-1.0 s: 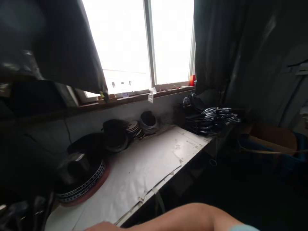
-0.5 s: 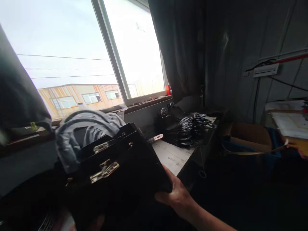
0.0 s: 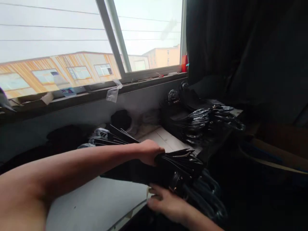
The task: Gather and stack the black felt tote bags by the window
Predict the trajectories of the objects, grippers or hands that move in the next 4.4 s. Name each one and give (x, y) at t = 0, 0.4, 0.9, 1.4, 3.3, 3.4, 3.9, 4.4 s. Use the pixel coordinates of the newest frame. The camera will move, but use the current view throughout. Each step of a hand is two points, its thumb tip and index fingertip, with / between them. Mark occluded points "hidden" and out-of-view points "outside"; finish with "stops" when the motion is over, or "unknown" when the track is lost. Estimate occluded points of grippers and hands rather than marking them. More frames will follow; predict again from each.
stack of black felt tote bags: (147, 167) (159, 159) (145, 159) (151, 162) (182, 106) (182, 105) (181, 106) (181, 109)
left hand: (151, 168)/(159, 159) (147, 160)/(152, 151) (145, 159)/(135, 147) (131, 167)/(141, 164) (166, 95)/(165, 97) (166, 96)/(164, 98) (167, 96)/(162, 95) (180, 106)/(179, 101)

